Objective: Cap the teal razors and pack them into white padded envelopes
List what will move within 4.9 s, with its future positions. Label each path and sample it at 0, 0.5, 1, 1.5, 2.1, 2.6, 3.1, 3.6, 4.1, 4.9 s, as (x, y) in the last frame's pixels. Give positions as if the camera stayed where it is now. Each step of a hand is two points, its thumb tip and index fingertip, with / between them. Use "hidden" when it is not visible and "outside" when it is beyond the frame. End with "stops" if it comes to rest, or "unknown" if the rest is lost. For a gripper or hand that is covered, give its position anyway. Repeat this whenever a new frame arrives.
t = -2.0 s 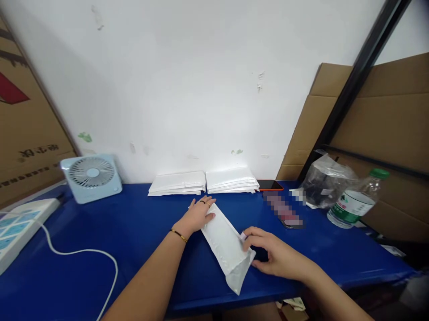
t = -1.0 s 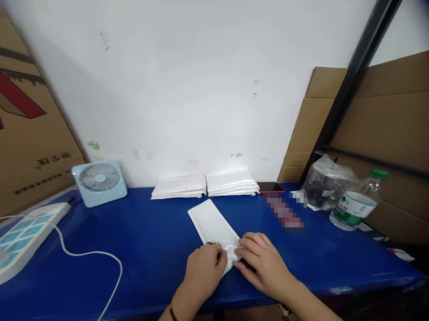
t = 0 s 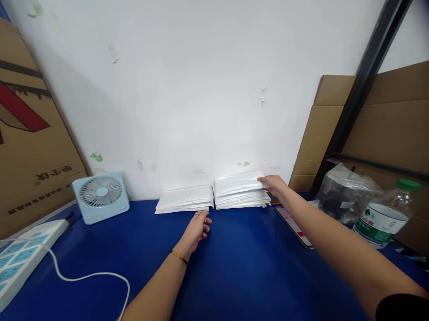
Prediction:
white padded envelope: (186, 196) (186, 196) (199, 209) (210, 216) (201, 211) (171, 208) (146, 220) (149, 226) stops
teal razor: hidden hidden hidden hidden hidden hidden hidden hidden (229, 231) (230, 221)
left hand: (208, 208)/(209, 213) (195, 203)/(196, 205) (185, 202)/(188, 200) (206, 200)/(198, 192) (198, 192)/(188, 181) (162, 190)/(162, 178) (136, 217)/(127, 215) (218, 239)/(215, 227) (224, 229)/(223, 228) (229, 223)/(225, 222)
right hand: (256, 179)/(259, 179) (227, 189)/(227, 183) (220, 217)/(212, 214) (255, 241)/(248, 215) (241, 253)/(234, 209) (233, 249)/(224, 226) (234, 250)/(226, 225) (258, 239)/(248, 220) (249, 223)/(244, 222) (250, 218)/(249, 218)

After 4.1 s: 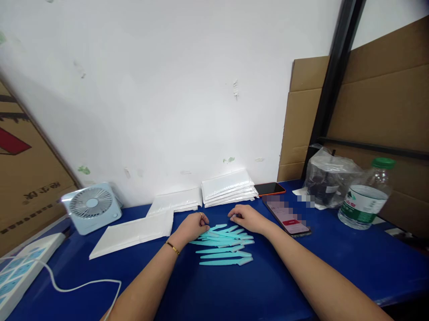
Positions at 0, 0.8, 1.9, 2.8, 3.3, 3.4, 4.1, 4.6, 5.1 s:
teal razor: (213, 228) (216, 218) (211, 219) (211, 219) (211, 219) hidden hidden hidden hidden
left hand: (208, 228)/(208, 226) (214, 221)/(211, 220) (216, 226)/(215, 222) (211, 233)/(207, 231) (203, 222)/(202, 222) (208, 225)/(205, 225) (206, 225)/(203, 226) (206, 227)/(204, 227) (215, 244)/(211, 243)
right hand: (232, 219)/(228, 218) (235, 213)/(235, 213) (237, 210)/(237, 211) (235, 227)/(234, 223) (241, 215)/(244, 214) (241, 221)/(243, 219) (242, 225)/(244, 222) (239, 219)/(242, 219) (239, 243)/(240, 240)

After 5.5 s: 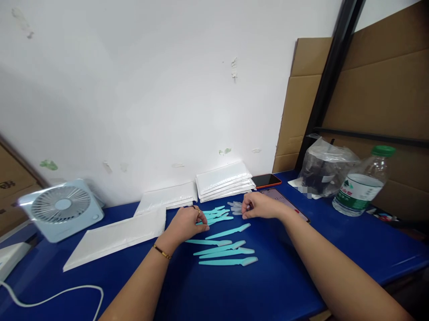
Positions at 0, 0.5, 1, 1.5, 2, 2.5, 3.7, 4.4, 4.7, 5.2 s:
teal razor: (229, 262) (229, 262) (229, 262) (229, 262) (229, 262) (229, 262) (216, 219) (208, 201) (209, 203) (213, 213)
teal razor: (208, 242) (208, 242) (214, 233) (215, 229) (215, 229) (215, 229) hidden hidden hidden hidden
clear razor cap: hidden hidden hidden hidden hidden hidden (231, 212) (231, 199) (230, 198) (226, 211)
left hand: (209, 228)/(206, 225) (202, 223)/(201, 224) (209, 237)/(205, 236) (216, 249)/(212, 241) (206, 229)/(205, 229) (219, 251)/(214, 248) (213, 226)/(211, 226) (203, 203)/(204, 209) (203, 203)/(203, 211) (210, 211)/(210, 221)
right hand: (244, 218)/(244, 215) (243, 214)/(244, 212) (234, 233)/(235, 229) (240, 205)/(241, 207) (236, 225)/(238, 224) (241, 222)/(242, 221) (236, 212)/(231, 210) (235, 198)/(236, 199) (235, 195)/(235, 197) (228, 211)/(229, 213)

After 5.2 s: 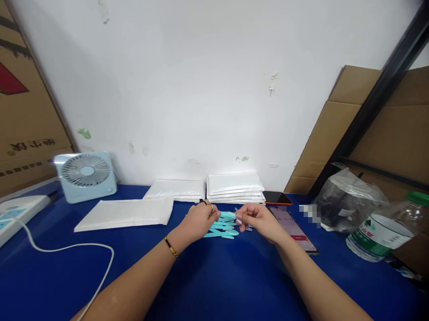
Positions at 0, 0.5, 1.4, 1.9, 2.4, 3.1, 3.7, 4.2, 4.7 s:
teal razor: (223, 215) (222, 256) stops
teal razor: (214, 235) (217, 235) (222, 240) (225, 249) stops
teal razor: hidden hidden hidden hidden (220, 232) (226, 236) (223, 242) stops
clear razor cap: (235, 216) (244, 256) stops
left hand: (220, 212)/(216, 222) (212, 238)/(210, 234) (212, 241)/(212, 239) (220, 251)/(219, 246) (215, 233)/(219, 231) (222, 234)/(220, 234) (221, 238)/(219, 235) (216, 227)/(213, 233) (219, 231)/(217, 235)
right hand: (239, 217)/(238, 219) (250, 231)/(249, 228) (248, 243)/(250, 245) (248, 245)/(248, 247) (254, 230)/(252, 230) (243, 238)/(242, 241) (253, 231)/(251, 234) (250, 220)/(248, 222) (244, 236)/(244, 238)

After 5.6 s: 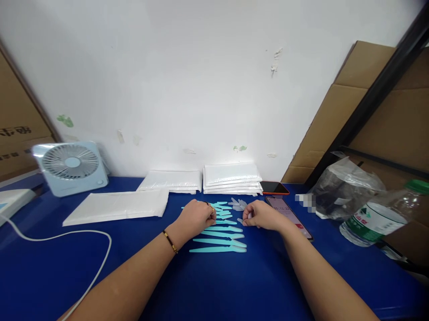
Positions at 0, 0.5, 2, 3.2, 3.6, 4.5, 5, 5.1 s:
left hand: (215, 220)/(211, 223) (215, 208)/(214, 213) (210, 216)/(209, 218) (210, 216)/(208, 217) (217, 230)/(214, 228) (210, 203)/(209, 209) stops
right hand: (244, 225)/(246, 223) (241, 209)/(243, 210) (245, 219)/(244, 219) (242, 216)/(243, 217) (238, 229)/(238, 228) (245, 199)/(245, 197) (245, 195)/(244, 196) (245, 193)/(245, 197)

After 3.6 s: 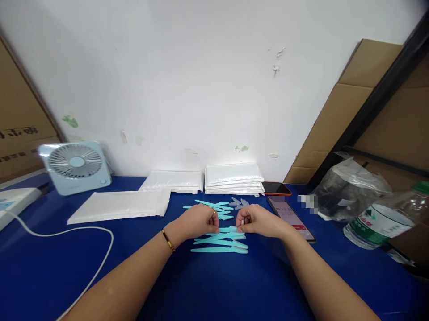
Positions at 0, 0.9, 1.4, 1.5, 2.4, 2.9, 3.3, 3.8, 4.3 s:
left hand: (218, 230)/(216, 228) (212, 203)/(210, 209) (210, 203)/(211, 209) (211, 202)/(211, 208) (220, 217)/(216, 222) (210, 215)/(210, 218) (213, 217)/(214, 220) (217, 219)/(217, 219) (214, 217)/(215, 219)
right hand: (239, 229)/(239, 228) (246, 199)/(246, 197) (247, 196)/(246, 197) (247, 193)/(247, 198) (241, 200)/(242, 205) (242, 214)/(240, 215) (236, 218)/(234, 220) (247, 209)/(243, 209) (245, 207)/(244, 210)

